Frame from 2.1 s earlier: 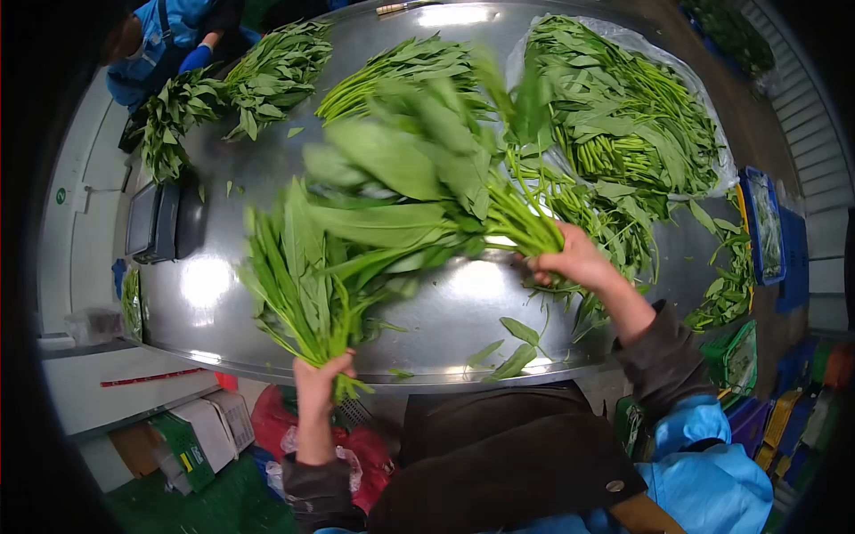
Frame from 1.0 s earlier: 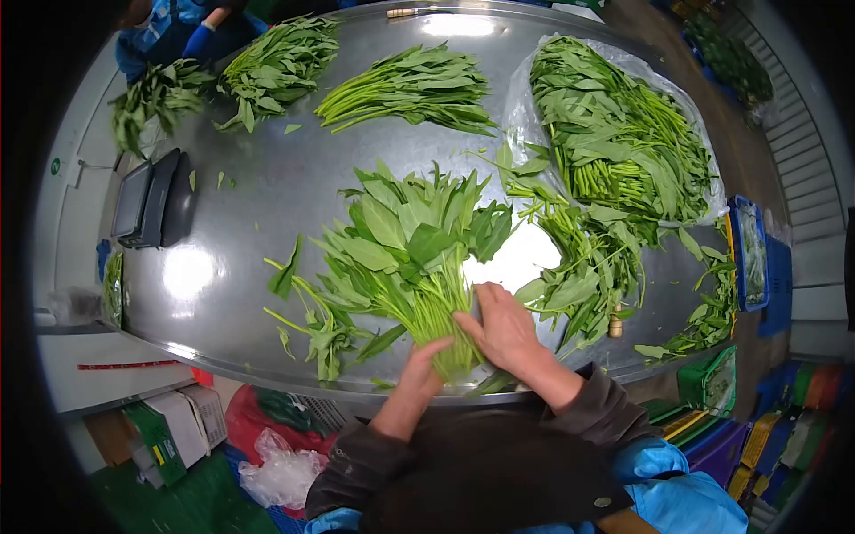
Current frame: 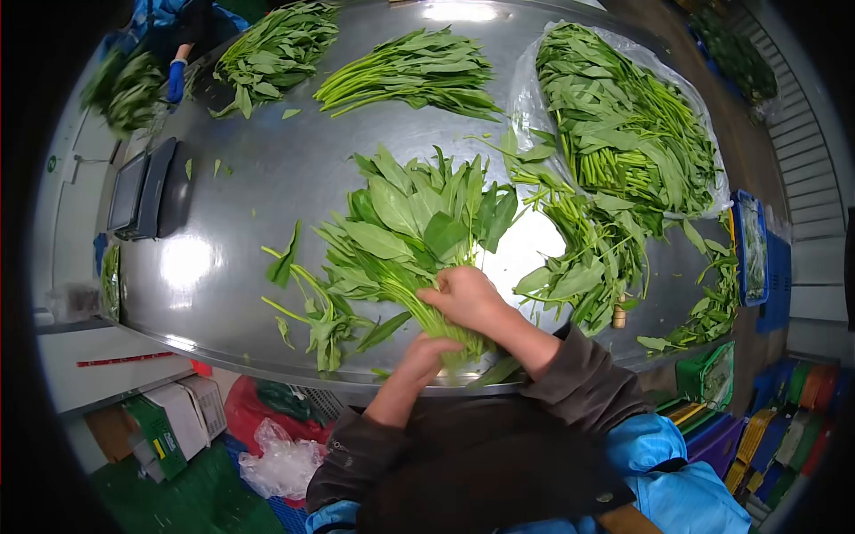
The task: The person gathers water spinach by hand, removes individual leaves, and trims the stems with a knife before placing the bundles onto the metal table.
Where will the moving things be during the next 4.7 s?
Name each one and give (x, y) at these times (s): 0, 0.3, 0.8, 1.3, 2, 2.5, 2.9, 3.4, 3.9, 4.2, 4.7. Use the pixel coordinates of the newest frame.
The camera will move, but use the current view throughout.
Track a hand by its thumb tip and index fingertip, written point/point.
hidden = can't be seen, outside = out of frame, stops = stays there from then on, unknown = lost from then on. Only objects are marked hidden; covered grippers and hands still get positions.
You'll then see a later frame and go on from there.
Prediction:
bunch of water spinach: (417, 251) (418, 249) (418, 247) (422, 255) (413, 250) (417, 253) (431, 252) (429, 254) (424, 252) (417, 271) (281, 229)
left hand: (457, 347)/(464, 322) (456, 347)/(462, 318) (422, 298)/(451, 294) (430, 304)/(456, 300) (435, 324)/(455, 315) (446, 324)/(459, 309) (465, 333)/(462, 308) (457, 336)/(457, 313) (460, 334)/(456, 322) (436, 341)/(432, 322) (327, 276)/(337, 242)
right hand: (426, 296)/(444, 300) (433, 287)/(438, 289) (441, 318)/(438, 310) (577, 273)/(543, 264) (412, 274)/(418, 268) (559, 246)/(535, 251) (477, 305)/(481, 301) (487, 304)/(483, 294) (475, 319)/(493, 297) (522, 305)/(519, 277) (588, 218)/(578, 200)

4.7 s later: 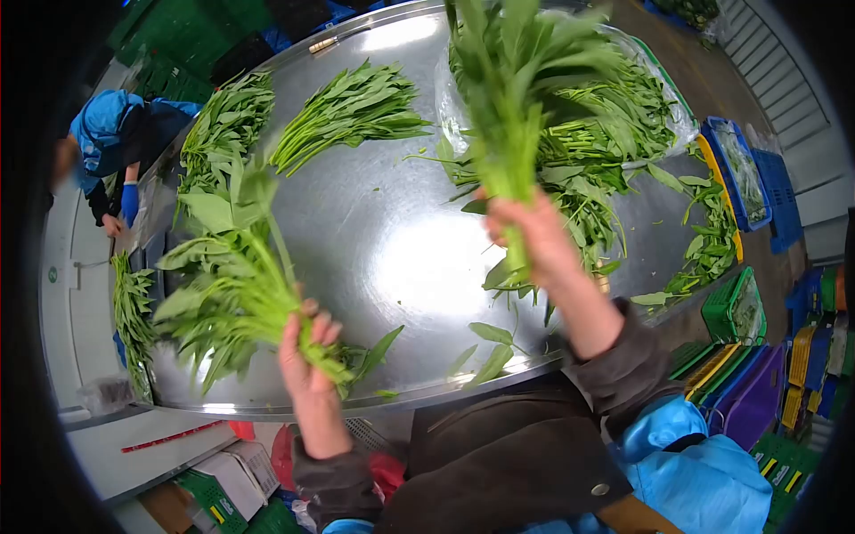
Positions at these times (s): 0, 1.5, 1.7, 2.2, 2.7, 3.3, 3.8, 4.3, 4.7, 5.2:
bunch of water spinach: (247, 287) (388, 262) (388, 260) (384, 262) (386, 267) (334, 259) (390, 279) (389, 279) (381, 272) (382, 269)
left hand: (290, 315)/(296, 286) (432, 327)/(441, 305) (428, 328)/(434, 306) (431, 330)/(431, 304) (431, 326)/(442, 307) (381, 319)/(373, 298) (326, 327)/(325, 309) (327, 327)/(325, 308) (323, 325)/(320, 307) (327, 328)/(323, 313)
right hand: (492, 199)/(485, 186) (442, 292)/(446, 276) (426, 300)/(430, 285) (422, 326)/(426, 308) (454, 321)/(450, 298) (482, 291)/(477, 277) (522, 265)/(519, 250) (489, 261)/(485, 249) (354, 296)/(348, 289) (346, 290)/(348, 284)

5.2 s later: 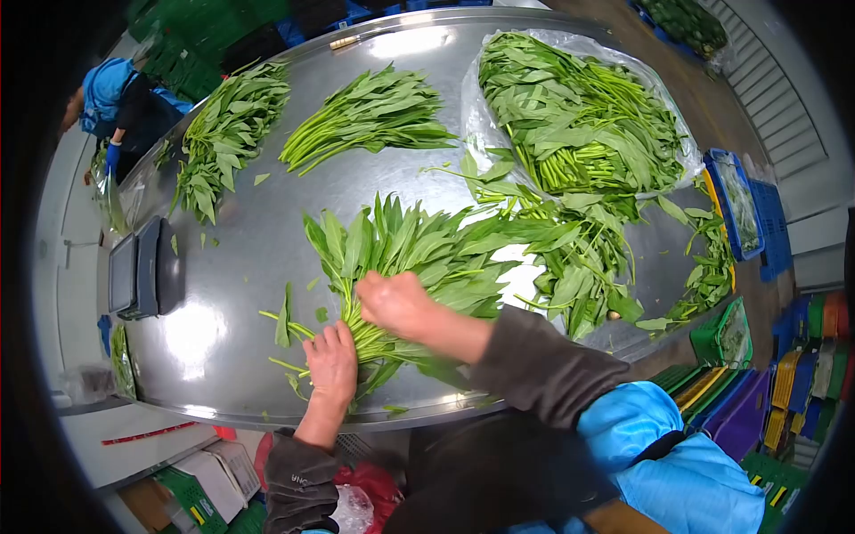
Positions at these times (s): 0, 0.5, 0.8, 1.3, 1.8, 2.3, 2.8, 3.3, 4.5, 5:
left hand: (340, 341)/(337, 326) (340, 343)/(337, 323) (342, 346)/(339, 324) (342, 346)/(339, 324) (345, 348)/(343, 325) (345, 349)/(344, 325) (346, 350)/(345, 325) (346, 352)/(347, 325) (356, 359)/(350, 322) (357, 359)/(353, 323)
right hand: (366, 304)/(369, 298) (469, 284)/(475, 270) (581, 213)/(584, 201) (388, 306)/(385, 299) (390, 306)/(394, 303) (390, 297)/(389, 294) (396, 307)/(399, 304) (404, 277)/(414, 272) (434, 353)/(432, 348) (517, 378)/(521, 374)

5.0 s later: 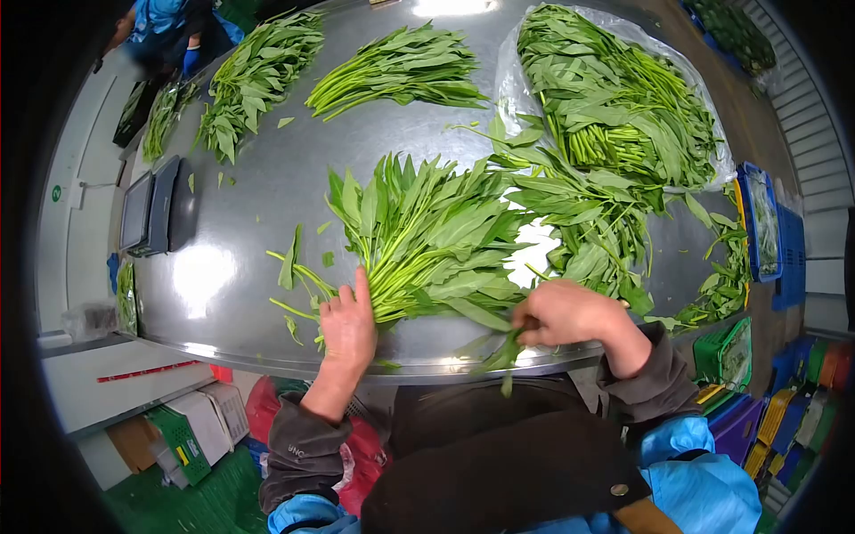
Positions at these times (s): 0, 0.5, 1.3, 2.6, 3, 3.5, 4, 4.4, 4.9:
bunch of water spinach: (421, 244) (373, 177) (413, 220) (410, 189) (419, 94) (378, 110) (382, 115) stops
thick water spinach stalk: (301, 271) (301, 271) (301, 271) (301, 271) (301, 271) (301, 271) (304, 267) (365, 222) (373, 237)
left hand: (357, 307)/(357, 269) (374, 298)/(368, 266) (432, 305)/(438, 282) (312, 248)/(347, 230) (277, 248)/(283, 237) (252, 280)/(251, 273) (272, 301)/(267, 292) (283, 278)/(283, 268) (391, 242)/(396, 233)
right hand: (515, 348)/(519, 345) (457, 384)/(452, 377) (437, 287)/(440, 286) (335, 216)/(287, 209) (339, 128)/(318, 117) (309, 136)/(293, 107) (314, 269)/(326, 266) (370, 217)/(375, 224) (386, 270)/(393, 247)

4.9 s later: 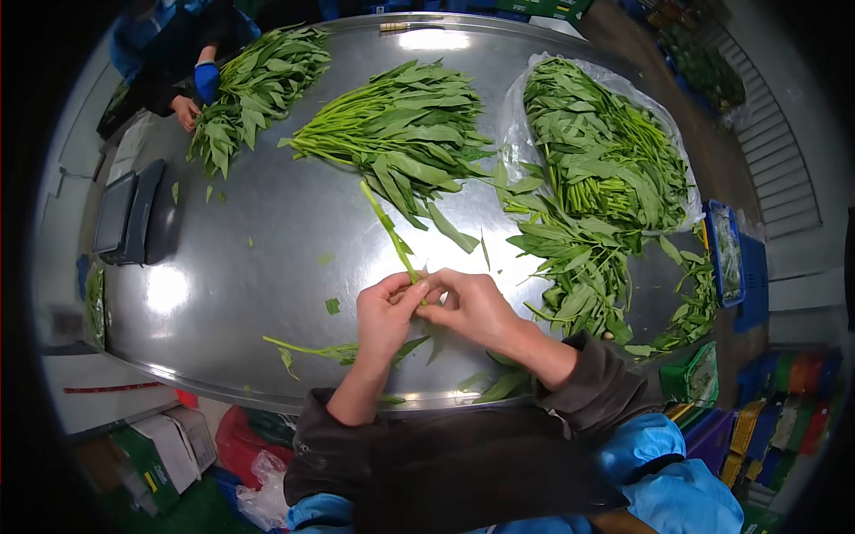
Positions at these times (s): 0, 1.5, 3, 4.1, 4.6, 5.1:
thick water spinach stalk: (414, 278) (451, 335) (392, 260) hidden hidden hidden
thin water spinach stalk: (334, 352) (334, 352) (334, 352) (315, 347) (483, 323) hidden
left hand: (425, 283)/(426, 273) (452, 344)/(453, 339) (390, 270)/(393, 274) (288, 336)/(283, 332) (462, 381)/(460, 360) (443, 307)/(422, 289)
right hand: (424, 309)/(427, 287) (538, 249)/(538, 268) (414, 263)/(413, 259) (337, 360)/(322, 326) (525, 314)/(519, 298) (609, 327)/(621, 308)

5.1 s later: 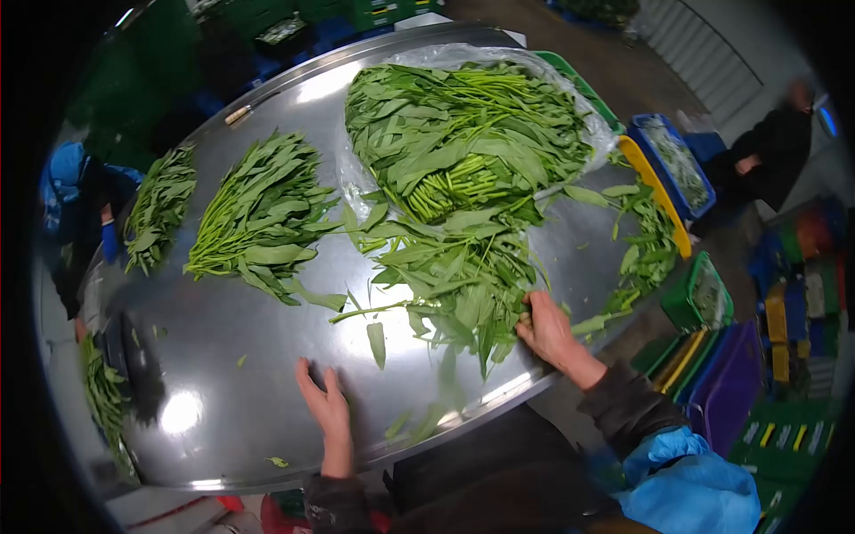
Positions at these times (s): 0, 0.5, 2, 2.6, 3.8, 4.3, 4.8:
curved knife with wooden handle: (526, 315) (644, 232) (581, 213) (577, 214) stops
pile of loose leaves: (465, 280) (523, 289) (628, 223) stops
handful of water spinach: hidden (481, 88) (492, 75) (487, 71) (506, 59) (497, 56) (488, 66)
left hand: (327, 372)/(306, 361) (523, 260)/(488, 245) (503, 116)/(497, 71) (497, 99)/(489, 67) (507, 63)/(506, 44) (539, 53)/(538, 53) (483, 81)/(487, 69)
right hand: (522, 324)/(528, 298) (658, 245)/(643, 240) (592, 232)/(594, 225) stops

